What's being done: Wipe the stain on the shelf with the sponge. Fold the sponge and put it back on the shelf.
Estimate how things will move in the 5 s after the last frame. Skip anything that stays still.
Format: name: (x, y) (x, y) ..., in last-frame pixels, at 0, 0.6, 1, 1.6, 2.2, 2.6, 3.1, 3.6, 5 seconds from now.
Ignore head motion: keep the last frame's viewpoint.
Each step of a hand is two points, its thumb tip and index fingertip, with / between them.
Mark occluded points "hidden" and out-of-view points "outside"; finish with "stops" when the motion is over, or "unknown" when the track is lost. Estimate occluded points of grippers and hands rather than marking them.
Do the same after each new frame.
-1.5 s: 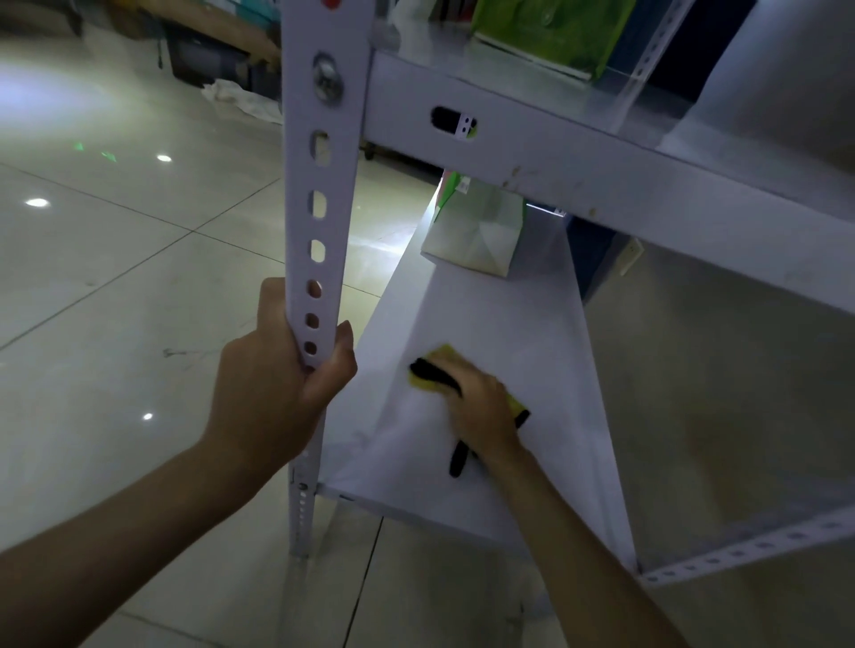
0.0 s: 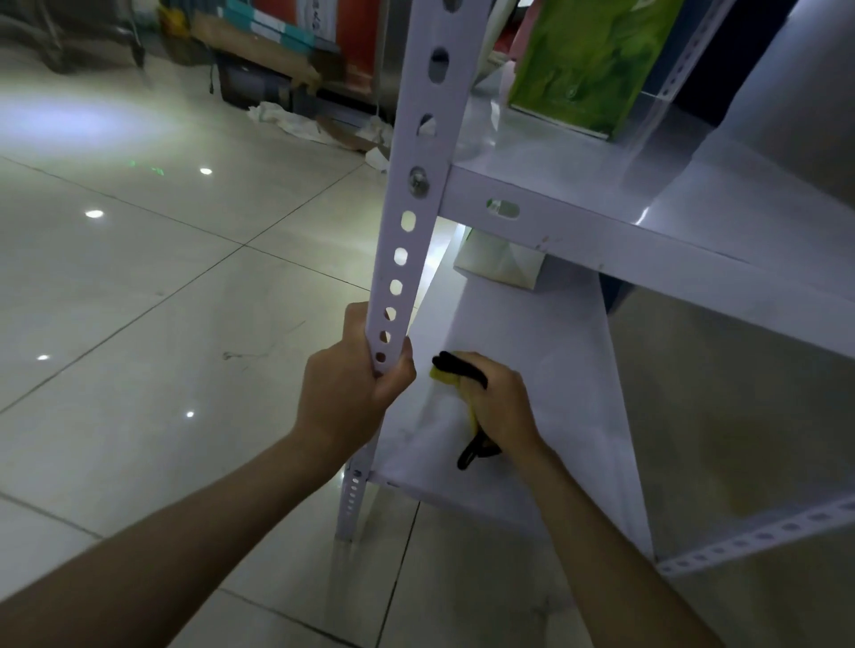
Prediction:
yellow cleaning cloth with black trim: (464, 394) (461, 490) outside outside outside outside hidden hidden hidden
left hand: (413, 345)/(376, 324) (408, 343)/(380, 330) (471, 527)/(418, 462) outside outside (503, 445)/(601, 524) unknown
right hand: (463, 375)/(445, 358) (446, 494)/(419, 467) (570, 618)/(572, 569) outside outside (603, 612)/(586, 603) unknown

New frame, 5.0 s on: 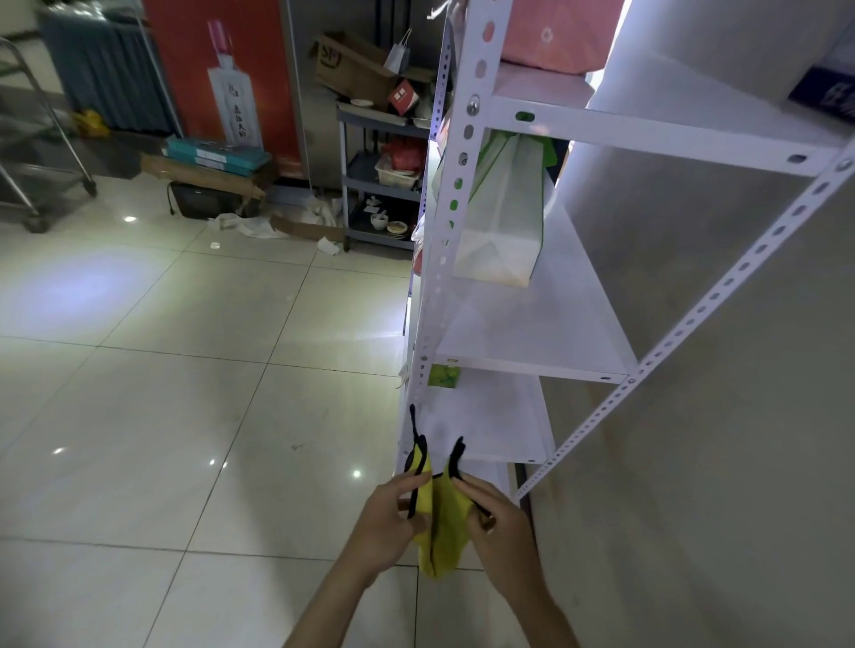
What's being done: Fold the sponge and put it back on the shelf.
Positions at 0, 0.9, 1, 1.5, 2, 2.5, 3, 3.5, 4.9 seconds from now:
yellow cleaning cloth with black trim: (440, 514) (422, 525) (425, 523) (422, 537) (418, 520) (424, 481) (424, 484) (438, 483) (454, 455)
left hand: (424, 519)/(432, 474) (427, 500)/(424, 484) (428, 500)/(421, 476) (423, 473)/(434, 487) (423, 466)/(425, 487) (408, 440)/(407, 441) (372, 439)/(365, 427) (402, 511)/(406, 426) (433, 418)/(449, 418)
right hand: (476, 514)/(454, 478) (461, 488)/(458, 485) (458, 483)/(459, 462) (426, 504)/(424, 486) (441, 477)/(448, 476) (463, 475)/(477, 444) (473, 457)/(491, 453) (471, 503)/(483, 437) (485, 452)/(487, 417)

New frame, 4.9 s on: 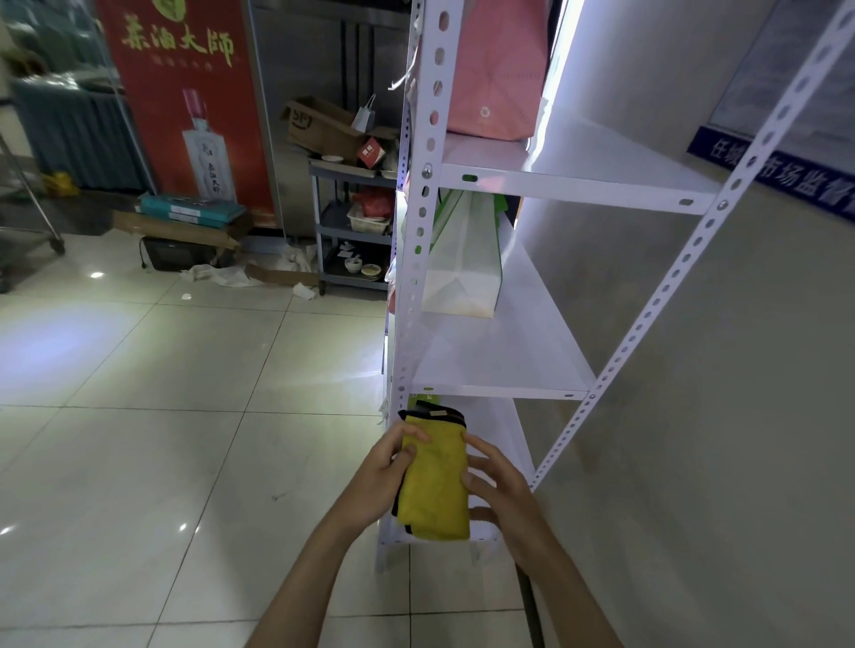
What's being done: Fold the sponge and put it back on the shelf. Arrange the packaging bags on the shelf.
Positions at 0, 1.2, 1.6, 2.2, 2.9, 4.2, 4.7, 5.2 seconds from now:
yellow cleaning cloth with black trim: (433, 476) (499, 355) (498, 358) (490, 357) stops
left hand: (411, 441)/(426, 440) (497, 350)/(487, 328) (497, 343)/(485, 326) (429, 376)/(440, 368) (90, 357)/(103, 347) (305, 175)/(316, 176) (371, 125)/(377, 123) (401, 65)/(407, 61)
right hand: (460, 469)/(461, 437) (512, 357)/(509, 331) (508, 358)/(505, 333) (477, 393)/(469, 380) (207, 369)/(190, 360) (339, 205)/(334, 201) (377, 152)/(372, 141) (400, 77)/(405, 61)

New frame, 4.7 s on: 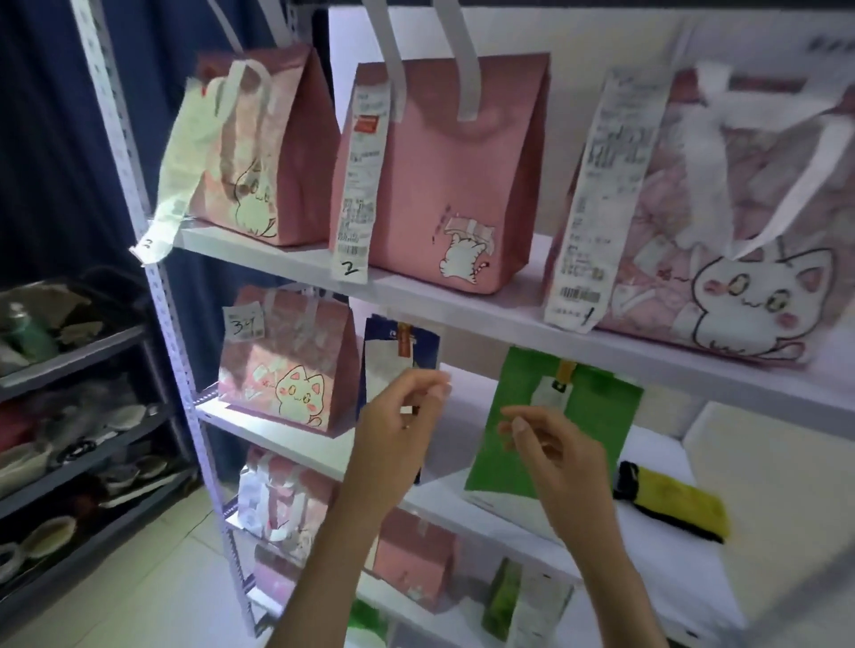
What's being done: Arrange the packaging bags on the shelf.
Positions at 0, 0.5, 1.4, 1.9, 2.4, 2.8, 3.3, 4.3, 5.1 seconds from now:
pink patterned cat bag, receipt 1: (708, 214) (708, 214) (715, 362) (210, 313) outside outside outside outside (231, 139)
pink patterned cat bag, receipt 3: (256, 147) (256, 147) (256, 147) (256, 147) (253, 153) (258, 153) (173, 138) (364, 310) (447, 263)
left hand: (440, 388)/(452, 379) (562, 284)/(575, 275) (504, 358)/(516, 361) outside/(4, 329) outside outside outside outside (102, 137)/(126, 143)
right hand: (516, 427)/(504, 417) (793, 339)/(786, 312) outside (321, 328)/(317, 334) (238, 171)/(260, 171) (248, 173)/(265, 182) (134, 157)/(127, 167) (440, 396)/(472, 400) (539, 294)/(555, 301)

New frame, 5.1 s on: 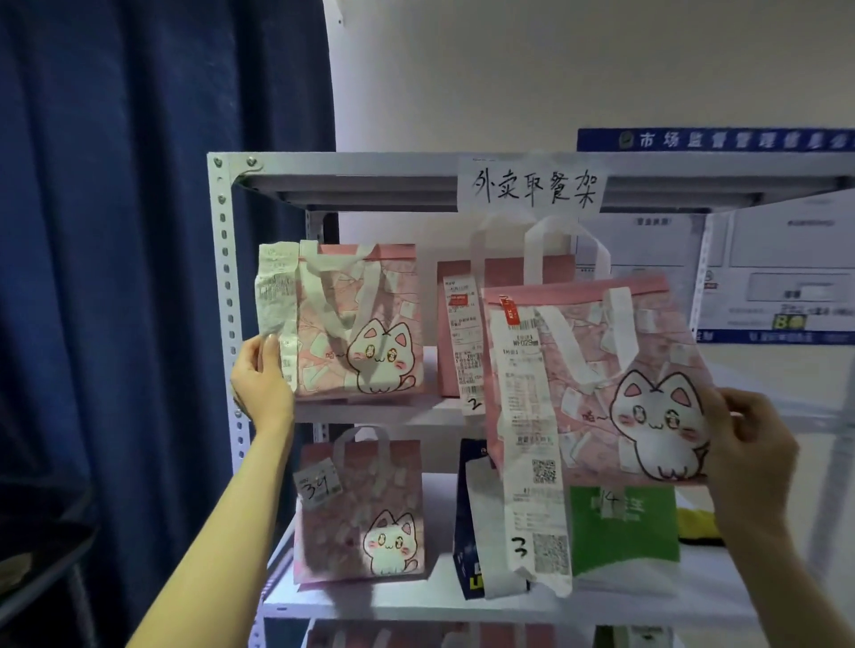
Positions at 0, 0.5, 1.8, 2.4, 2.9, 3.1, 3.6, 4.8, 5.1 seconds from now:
pink patterned cat bag, receipt 3: (598, 383) (581, 390) (762, 355) (669, 338) (655, 334) (653, 334) (655, 334) (648, 329) (648, 329)
plain pink bag, receipt 2: (474, 287) (474, 287) (474, 287) (474, 287) (490, 326) (495, 327) (498, 328) (525, 323) (525, 323)
left hand: (270, 339)/(278, 340) (287, 348)/(283, 354) (735, 375)/(725, 364) (633, 359)/(629, 352) (591, 365)/(601, 376) (600, 359)/(610, 371) (593, 349)/(599, 370) (592, 556)/(596, 569) (507, 562)/(506, 557)
right hand: (711, 390)/(708, 392) (687, 399)/(685, 405) outside (772, 354)/(769, 353) (745, 365)/(751, 366) (743, 366)/(749, 368) (745, 367)/(752, 369) (711, 543)/(709, 528) (672, 532)/(675, 516)

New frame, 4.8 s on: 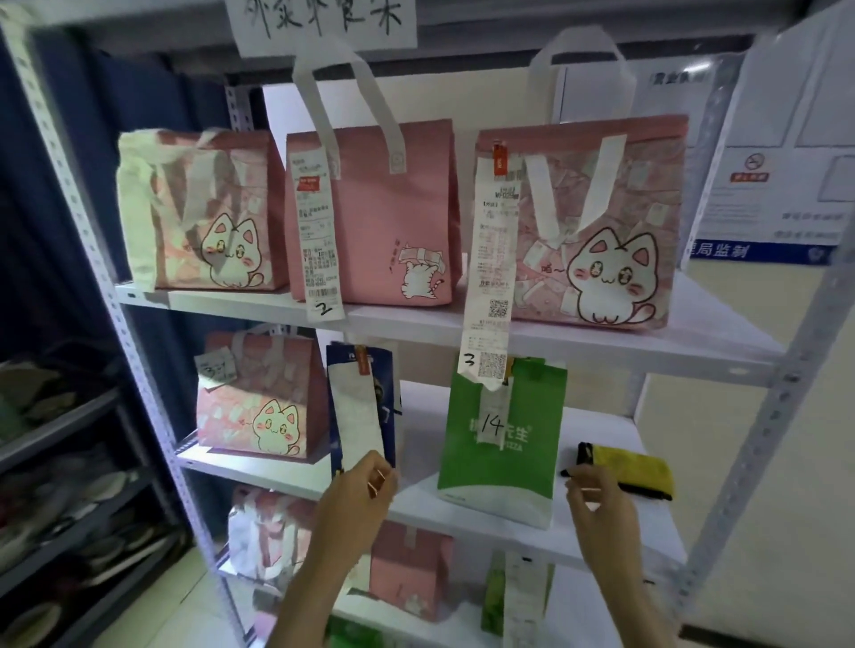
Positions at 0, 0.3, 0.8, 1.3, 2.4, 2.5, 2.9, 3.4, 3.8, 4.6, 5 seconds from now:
green and white bag, number 14: (504, 438) (504, 438) (486, 427) (454, 421) (406, 422) (404, 426) (383, 416) (384, 412) (402, 413) stops
blue paper bag with long receipt: (362, 408) (362, 408) (314, 381) (236, 394) (191, 433) (202, 432) (196, 439) (51, 429) outside outside outside
pink patterned cat bag, label 3-1: (261, 394) (261, 394) (261, 394) (261, 394) (261, 394) (261, 394) (261, 394) (261, 394) (261, 394) (205, 408) (202, 467)
left hand: (395, 471)/(390, 483) (338, 461)/(336, 456) (343, 411)/(340, 417) (292, 433)/(293, 442) (232, 489)/(232, 492) (234, 487)/(233, 492) (213, 496)/(214, 499) (165, 478)/(164, 483) (104, 473)/(104, 481) (28, 508)/(26, 518) outside
right hand: (572, 486)/(572, 472) (550, 468)/(562, 453) (551, 466)/(554, 466) (521, 455)/(521, 456) (452, 441)/(448, 444) (451, 444)/(445, 446) (425, 432)/(418, 431) (398, 435)/(420, 427) (299, 426)/(299, 410) (218, 435)/(216, 445) (222, 498)/(215, 513)

